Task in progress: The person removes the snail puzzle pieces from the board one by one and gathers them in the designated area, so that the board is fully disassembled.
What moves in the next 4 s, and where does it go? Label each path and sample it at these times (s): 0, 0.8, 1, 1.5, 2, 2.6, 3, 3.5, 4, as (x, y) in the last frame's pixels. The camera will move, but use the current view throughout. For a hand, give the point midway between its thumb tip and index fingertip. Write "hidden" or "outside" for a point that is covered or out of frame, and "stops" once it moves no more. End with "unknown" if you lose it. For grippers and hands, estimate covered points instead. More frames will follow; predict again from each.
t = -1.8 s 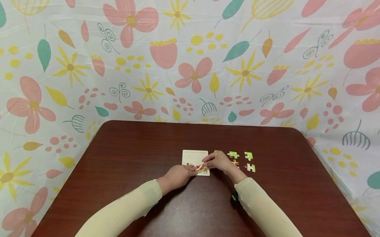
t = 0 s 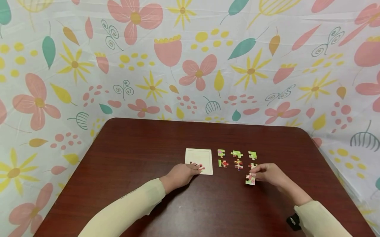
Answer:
pink and green corner puzzle piece: (251, 179) (258, 184) stops
left hand: (205, 172) (205, 171) (205, 171) (205, 171) (205, 172) (206, 172) (205, 172) (197, 172) (196, 172)
right hand: (257, 174) (264, 179) (263, 178) (262, 177) (263, 178) (261, 169) (249, 157) (221, 159) (210, 160)

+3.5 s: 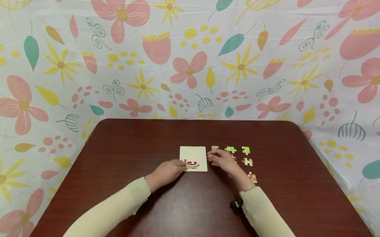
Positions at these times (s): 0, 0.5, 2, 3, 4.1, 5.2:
red and white striped edge puzzle piece: (194, 165) (194, 165) (192, 164) (204, 163) (226, 171) (234, 175)
right hand: (215, 156) (204, 157) (200, 162) (213, 159) (234, 168) (242, 173)

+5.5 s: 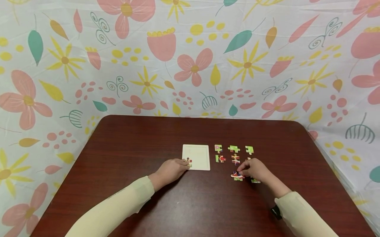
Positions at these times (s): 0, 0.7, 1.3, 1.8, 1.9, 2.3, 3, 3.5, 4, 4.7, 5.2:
lime green corner puzzle piece: (188, 163) (188, 163) (188, 163) (188, 163) (188, 163) (188, 163) (187, 163) (188, 163) (187, 163) (196, 160) (208, 164)
right hand: (245, 173) (245, 173) (238, 164) (217, 154) (212, 154) (202, 156) (197, 158) (195, 158) (194, 158) (204, 155) (215, 160)

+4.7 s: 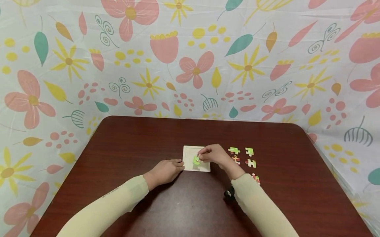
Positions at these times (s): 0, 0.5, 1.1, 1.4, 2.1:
lime green corner puzzle piece: (197, 161) (209, 165) (217, 171) (220, 171) (222, 175)
right hand: (204, 156) (216, 161) (224, 166) (227, 167) (229, 171)

